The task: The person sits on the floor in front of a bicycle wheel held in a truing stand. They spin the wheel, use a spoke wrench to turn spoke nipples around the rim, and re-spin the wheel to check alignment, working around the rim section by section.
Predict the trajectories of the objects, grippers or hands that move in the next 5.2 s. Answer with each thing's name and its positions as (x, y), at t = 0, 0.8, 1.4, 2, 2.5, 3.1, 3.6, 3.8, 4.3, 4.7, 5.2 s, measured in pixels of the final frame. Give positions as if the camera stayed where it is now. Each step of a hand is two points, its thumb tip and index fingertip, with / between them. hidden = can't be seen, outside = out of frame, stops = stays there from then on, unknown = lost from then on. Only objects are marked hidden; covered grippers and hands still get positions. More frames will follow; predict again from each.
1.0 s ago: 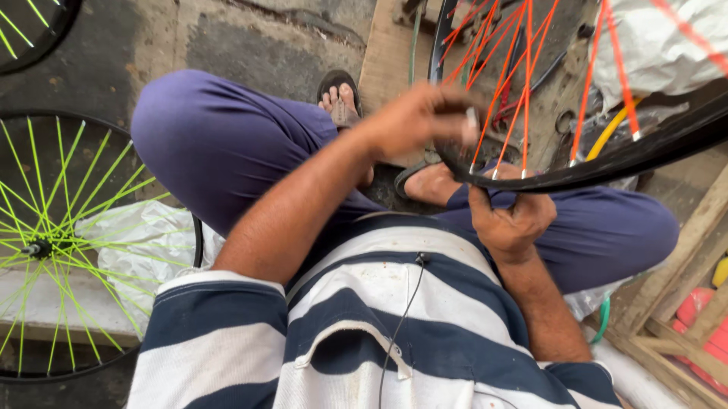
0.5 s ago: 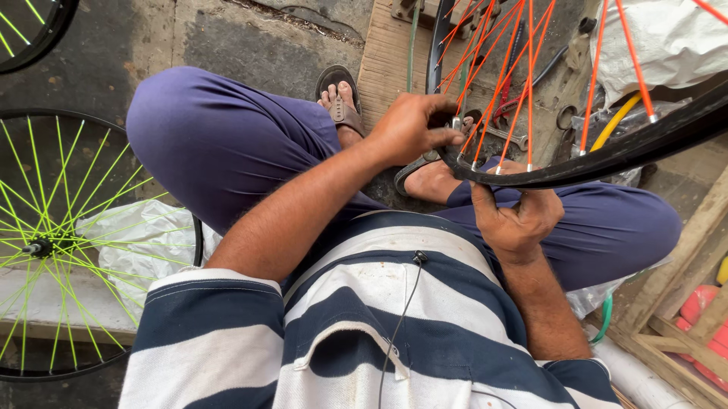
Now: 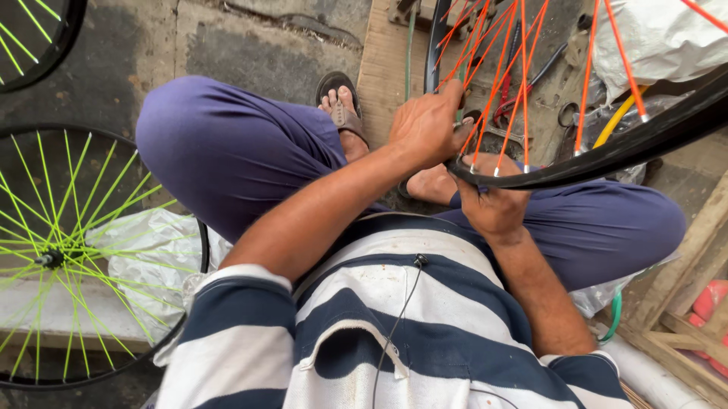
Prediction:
black bicycle wheel with orange spokes: (557, 74) (552, 59) (526, 70) (552, 61) (572, 58) (569, 61) (565, 58) (563, 64) (567, 64) (568, 62) (573, 63)
small round metal spoke wrench: (457, 136) (458, 154) (446, 143) (451, 136) (463, 126) (463, 124) (463, 130) (463, 133) (459, 135) (487, 123) hidden
left hand: (475, 129)/(459, 102) (449, 148)/(466, 137) (446, 134)/(462, 109) (459, 78)/(455, 51) (468, 100)/(472, 85) (459, 139)/(465, 113) (473, 140)/(469, 118) (467, 148)/(474, 131) (467, 96)/(459, 87) (459, 93)/(463, 77) (461, 117)/(467, 100)
right hand: (453, 168)/(465, 163) (471, 184)/(484, 176) (451, 180)/(467, 167) (458, 143)/(458, 122) (467, 130)/(465, 111) (459, 156)/(462, 140) (452, 171)/(460, 162) (460, 174)/(468, 168) (468, 141)/(478, 122) (483, 131)/(489, 111) (460, 119)/(466, 113)

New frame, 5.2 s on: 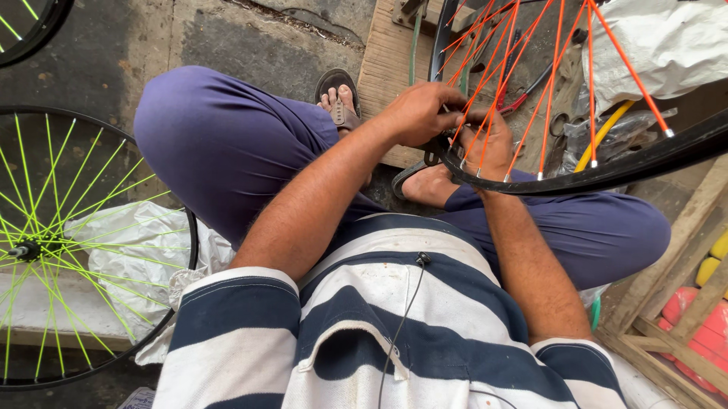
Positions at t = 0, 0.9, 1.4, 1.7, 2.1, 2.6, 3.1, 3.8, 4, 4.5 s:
black bicycle wheel with orange spokes: (569, 74) (565, 69) (559, 60) (554, 68) (519, 73) (503, 79) (506, 85) (501, 92) stops
small round metal spoke wrench: hidden hidden hidden (470, 152) (429, 114) hidden hidden hidden hidden hidden
left hand: (461, 121)/(467, 105) (471, 155)/(477, 139) (478, 155)/(475, 126) (468, 162)/(492, 141) (427, 121)/(437, 93) (419, 148)/(416, 124) (481, 201)/(486, 175) (434, 189)/(439, 168) (432, 191)/(439, 170) (442, 197)/(452, 174)
right hand: (458, 123)/(464, 117) (468, 183)/(480, 178) (460, 178)/(470, 168) (478, 191)/(484, 179) (431, 126)/(440, 106) (434, 120)/(438, 101) (476, 117)/(471, 115) (452, 127)/(447, 130) (445, 131)/(441, 127) (451, 128)/(446, 125)

